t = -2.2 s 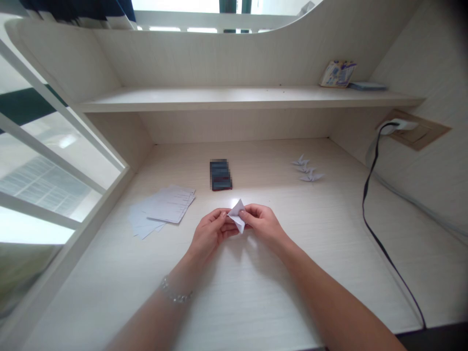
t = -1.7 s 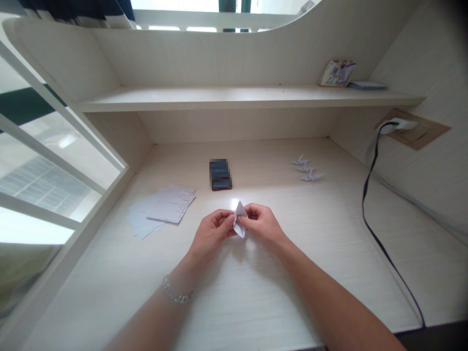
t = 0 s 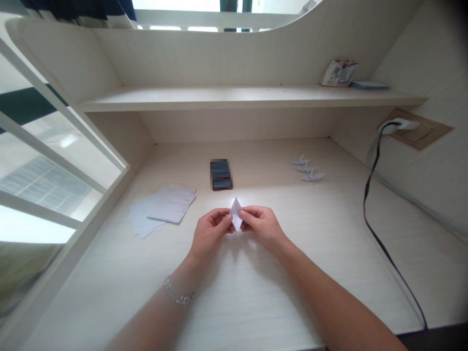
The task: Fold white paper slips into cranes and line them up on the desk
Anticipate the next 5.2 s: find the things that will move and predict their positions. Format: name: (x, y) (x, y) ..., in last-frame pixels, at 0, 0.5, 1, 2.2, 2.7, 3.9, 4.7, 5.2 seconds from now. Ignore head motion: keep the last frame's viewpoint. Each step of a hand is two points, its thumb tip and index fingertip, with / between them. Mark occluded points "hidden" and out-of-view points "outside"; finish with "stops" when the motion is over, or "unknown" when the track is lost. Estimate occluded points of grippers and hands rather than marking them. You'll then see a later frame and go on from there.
right hand: (239, 212)/(233, 215) (239, 213)/(233, 214) (237, 220)/(237, 214) (238, 215)/(237, 211) (238, 214)/(238, 209) (241, 210)/(240, 206) (237, 216)/(238, 216) (237, 221)/(235, 219)

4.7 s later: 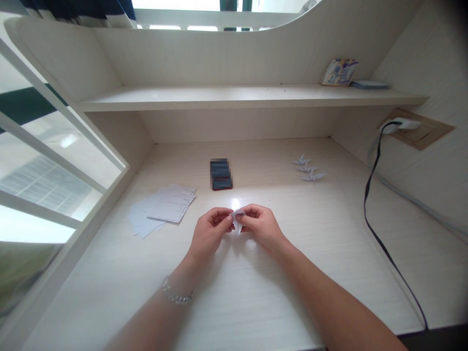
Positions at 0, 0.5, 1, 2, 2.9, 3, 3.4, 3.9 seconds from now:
left hand: (234, 219)/(234, 214) (231, 221)/(232, 218) (230, 220)/(232, 217) (234, 219)/(233, 215) (235, 219)/(234, 226) (233, 218)/(233, 223) (233, 220)/(233, 225) (228, 213)/(231, 217)
right hand: (236, 216)/(238, 216) (237, 221)/(234, 219) (238, 223)/(230, 217) (237, 218)/(234, 213) (240, 213)/(246, 206) (239, 214)/(244, 205) (236, 217)/(235, 219) (239, 212)/(235, 217)

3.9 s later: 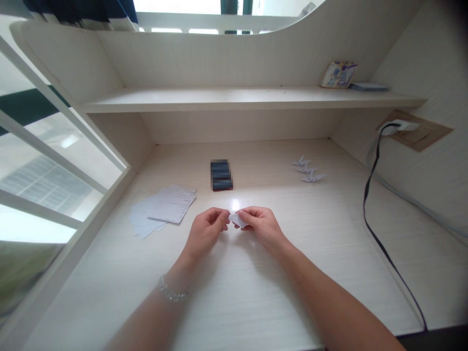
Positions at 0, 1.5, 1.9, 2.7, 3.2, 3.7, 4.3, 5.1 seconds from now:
partly folded white paper crane: (237, 219) (236, 224) (235, 229) (233, 221) (234, 218) stops
left hand: (228, 214)/(231, 218) (230, 217)/(230, 226) (232, 220)/(231, 226) (231, 218)/(227, 225) (229, 215)/(229, 220) (234, 221)/(230, 230) (230, 215)/(230, 220) (235, 221)/(235, 221)
right hand: (239, 213)/(235, 217) (236, 217)/(236, 224) (235, 222)/(236, 228) (237, 215)/(237, 220) (239, 213)/(237, 218) (240, 213)/(238, 217) (240, 214)/(237, 211) (237, 218)/(236, 216)

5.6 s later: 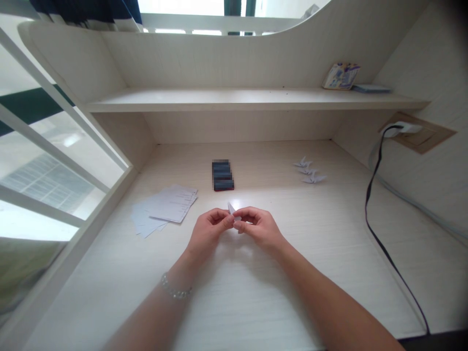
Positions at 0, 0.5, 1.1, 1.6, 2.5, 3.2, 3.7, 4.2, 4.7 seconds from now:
partly folded white paper crane: (233, 214) (235, 218) (235, 223) stops
left hand: (233, 219)/(233, 220) (235, 220)/(235, 221) (235, 218)/(234, 219) (235, 219)/(235, 215) (233, 217)/(233, 215) (232, 216)/(232, 212) (232, 217)/(228, 211) stops
right hand: (235, 224)/(233, 217) (238, 217)/(236, 215) (236, 218)/(235, 215) (238, 214)/(236, 213) (237, 216)/(234, 214) stops

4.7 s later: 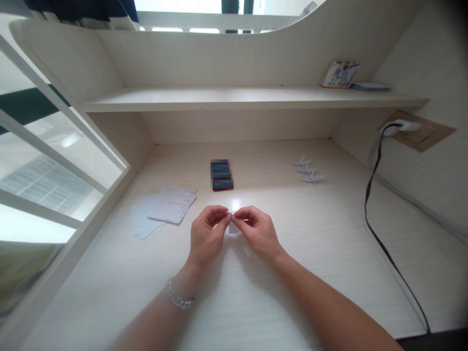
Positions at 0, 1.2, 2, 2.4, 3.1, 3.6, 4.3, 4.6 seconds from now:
left hand: (231, 217)/(226, 211) (232, 217)/(227, 207) (230, 218)/(228, 213) (230, 218)/(229, 221) (232, 218)/(232, 221) (231, 217)/(232, 219) (238, 224)/(239, 228) (235, 221)/(235, 221)
right hand: (236, 218)/(235, 218) (232, 222)/(239, 218) (229, 226)/(233, 231) (230, 225)/(233, 232) (233, 222)/(232, 227) (235, 220)/(234, 224) (239, 213)/(239, 218) (238, 215)/(236, 220)

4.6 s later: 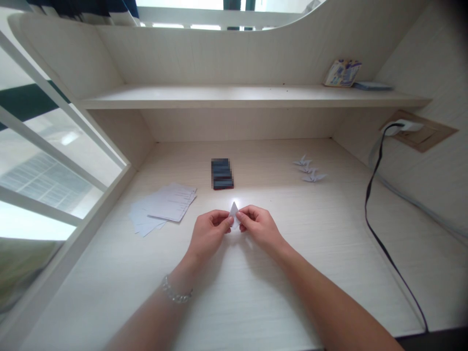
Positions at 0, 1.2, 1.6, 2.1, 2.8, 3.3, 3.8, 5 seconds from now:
left hand: (235, 219)/(235, 219) (233, 217)/(228, 210) (233, 217)/(230, 211) (229, 212)/(229, 210) (230, 216)/(225, 204) (233, 218)/(229, 209) (234, 219)/(227, 210) (230, 214)/(219, 204)
right hand: (238, 213)/(237, 218) (239, 215)/(240, 210) (238, 216)/(241, 213) (236, 222)/(238, 219) (236, 221)/(237, 223) (236, 219)/(243, 214) (237, 218)/(246, 214) (230, 225)/(235, 215)

